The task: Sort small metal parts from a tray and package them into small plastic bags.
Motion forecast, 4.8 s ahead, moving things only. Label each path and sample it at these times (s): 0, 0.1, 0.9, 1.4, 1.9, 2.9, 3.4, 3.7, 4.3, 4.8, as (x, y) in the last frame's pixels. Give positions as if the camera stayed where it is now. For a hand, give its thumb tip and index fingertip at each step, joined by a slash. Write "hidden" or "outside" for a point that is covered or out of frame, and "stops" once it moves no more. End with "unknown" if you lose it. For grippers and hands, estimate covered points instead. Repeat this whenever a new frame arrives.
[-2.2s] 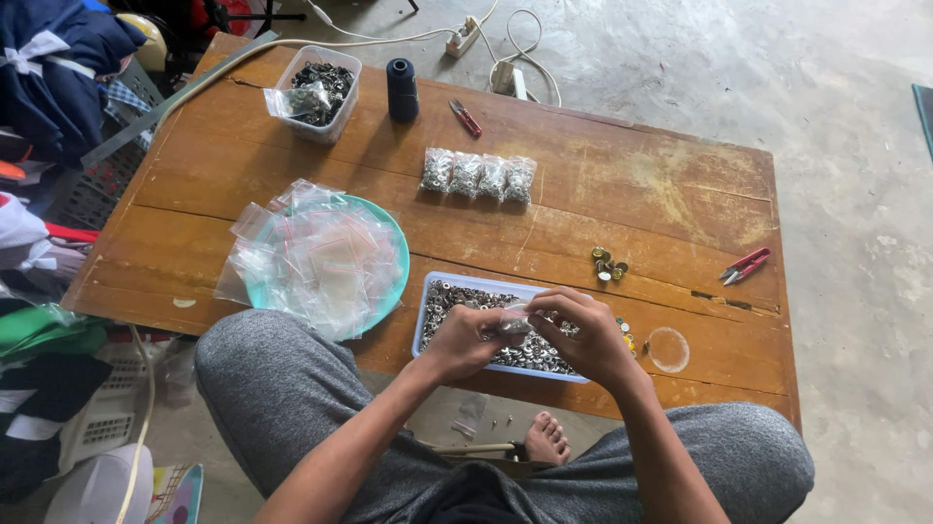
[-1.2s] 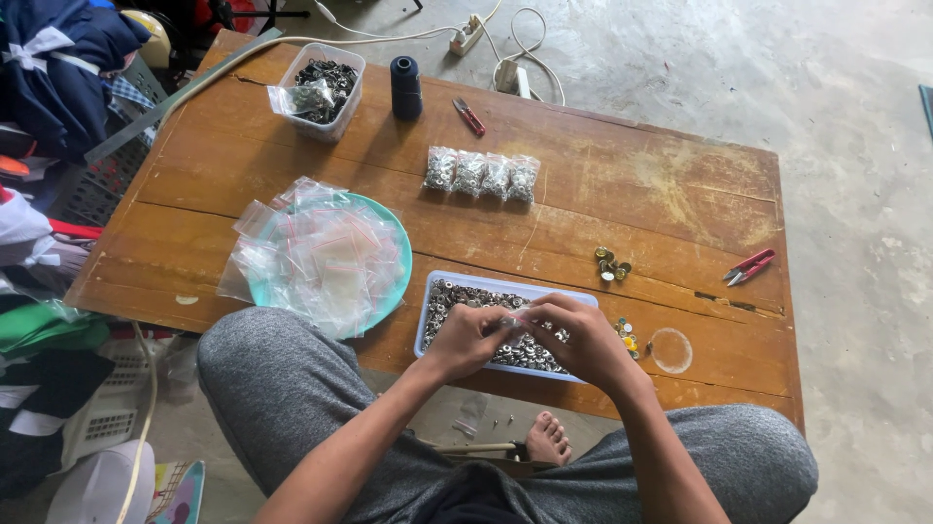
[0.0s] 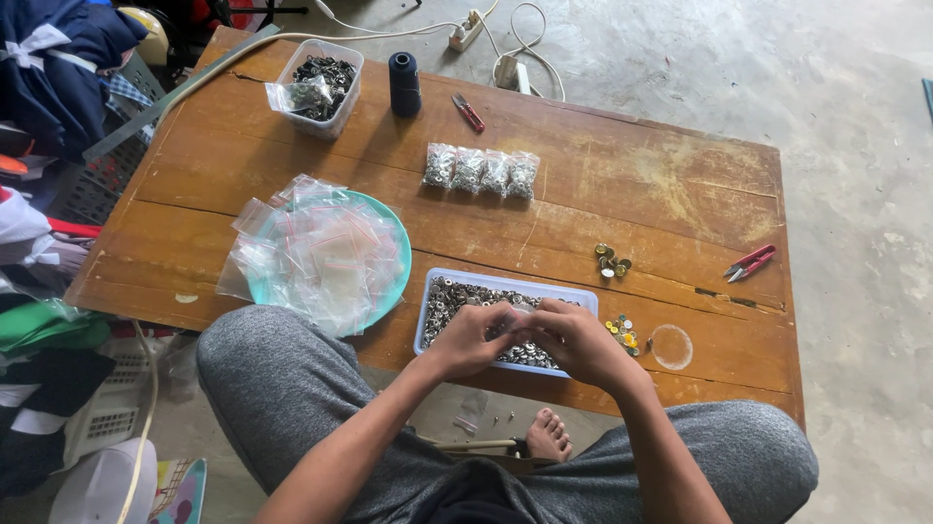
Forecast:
small clear plastic bag: (513, 319) (512, 319) (508, 320) (500, 312) (493, 304) (505, 317) stops
left hand: (531, 337)/(520, 338) (527, 338)/(516, 339) (535, 349)/(534, 300) (532, 328)/(515, 305) (520, 304)/(513, 301) (537, 328)/(518, 314) (535, 326)/(517, 314) stops
right hand: (529, 333)/(518, 334) (528, 335)/(514, 333) (526, 326)/(519, 326) (532, 313)/(526, 301) (513, 329)/(503, 321) (535, 327)/(521, 322) (539, 329)/(531, 328) stops

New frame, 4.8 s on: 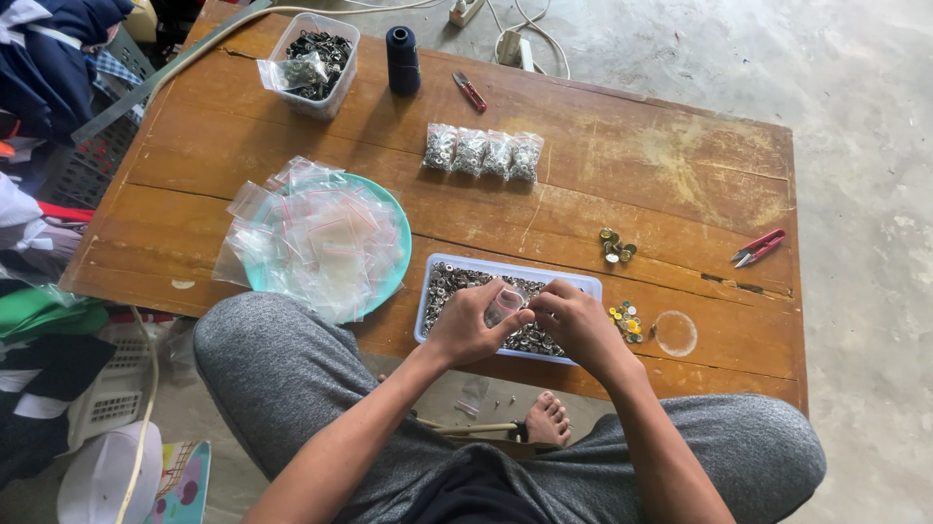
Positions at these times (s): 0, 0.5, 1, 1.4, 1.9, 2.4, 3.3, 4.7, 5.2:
right hand: (535, 318)/(533, 311) (550, 308)/(534, 309) (522, 333)/(518, 296) (512, 321)/(527, 321) (530, 318)/(528, 303) (533, 304)/(526, 300) (510, 323)/(518, 312) (529, 316)/(523, 309) (529, 315)/(526, 305)

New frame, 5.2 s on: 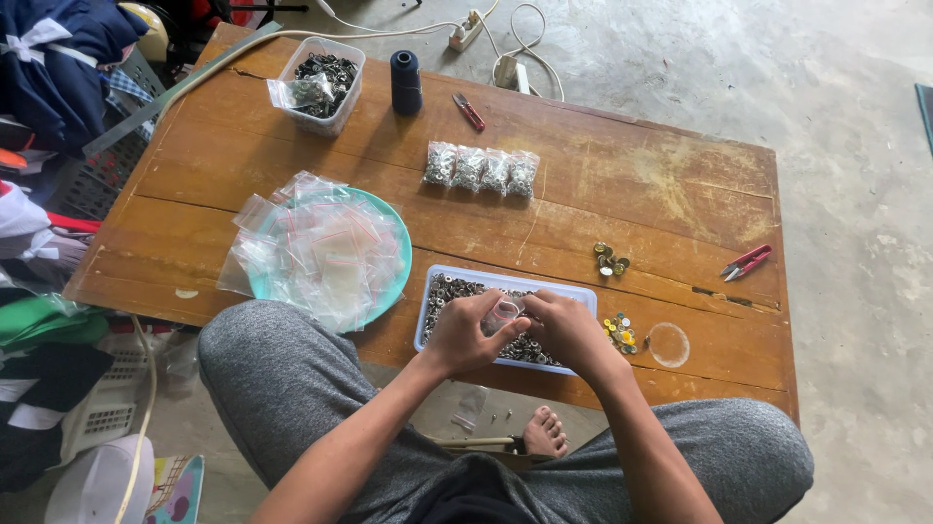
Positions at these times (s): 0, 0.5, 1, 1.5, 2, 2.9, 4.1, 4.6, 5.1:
right hand: (527, 325)/(524, 315) (532, 317)/(526, 316) (530, 303)/(519, 296) (526, 306)/(516, 296) (520, 308)/(508, 298) (520, 316)/(508, 308) stops

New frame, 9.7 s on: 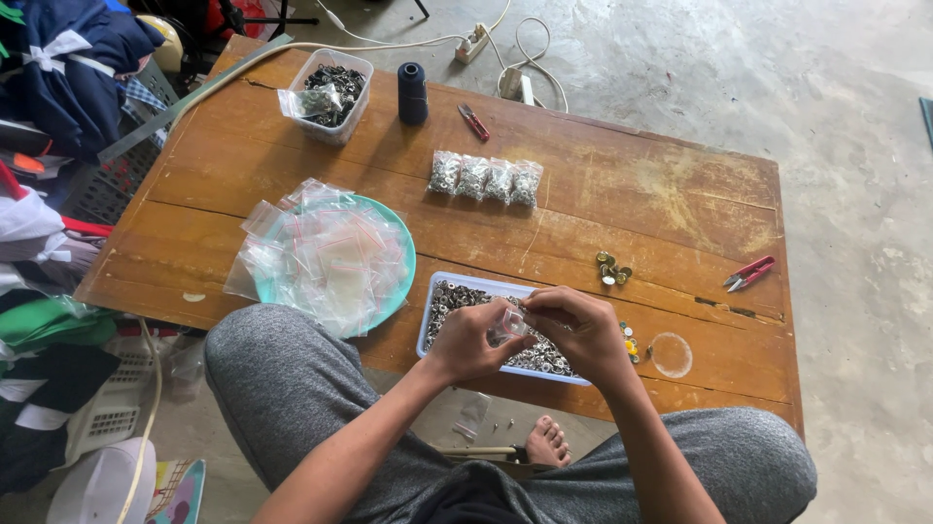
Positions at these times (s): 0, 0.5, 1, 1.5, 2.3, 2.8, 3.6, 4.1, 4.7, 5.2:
left hand: (536, 342)/(516, 324) (537, 344)/(516, 326) (524, 327)/(520, 308) (523, 339)/(529, 317) (528, 327)/(530, 310) (532, 337)/(521, 313) (527, 337)/(514, 322) (533, 343)/(529, 316) (530, 341)/(527, 323) (536, 346)/(533, 325)
right hand: (526, 322)/(525, 308) (526, 320)/(522, 313) (530, 322)/(529, 299) (526, 322)/(524, 297) (527, 317)/(519, 311) (541, 310)/(544, 290) (523, 337)/(514, 325) (544, 323)/(537, 320) (539, 320)/(529, 316) (541, 315)/(528, 311)

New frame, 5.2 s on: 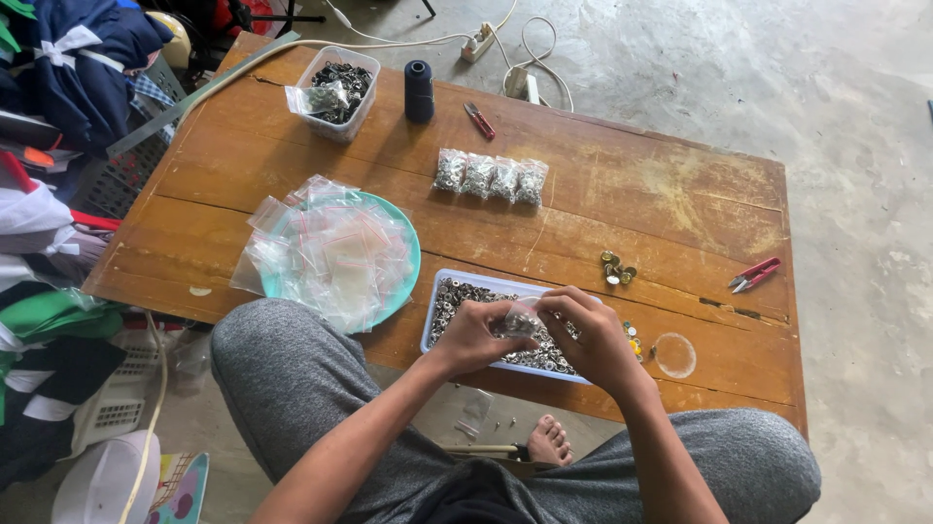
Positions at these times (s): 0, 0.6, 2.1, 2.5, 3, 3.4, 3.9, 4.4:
left hand: (539, 345)/(537, 324) (536, 330)/(527, 329) (540, 342)/(529, 327) (536, 337)/(515, 309) (533, 333)/(514, 313) (537, 338)/(513, 309) (536, 338)/(513, 305) (539, 337)/(514, 313)
right hand: (545, 314)/(532, 309) (537, 320)/(525, 314) (536, 326)/(528, 320) (520, 329)/(516, 326) (517, 350)/(520, 327) (527, 334)/(521, 334) (534, 330)/(522, 323) (535, 328)/(520, 322)

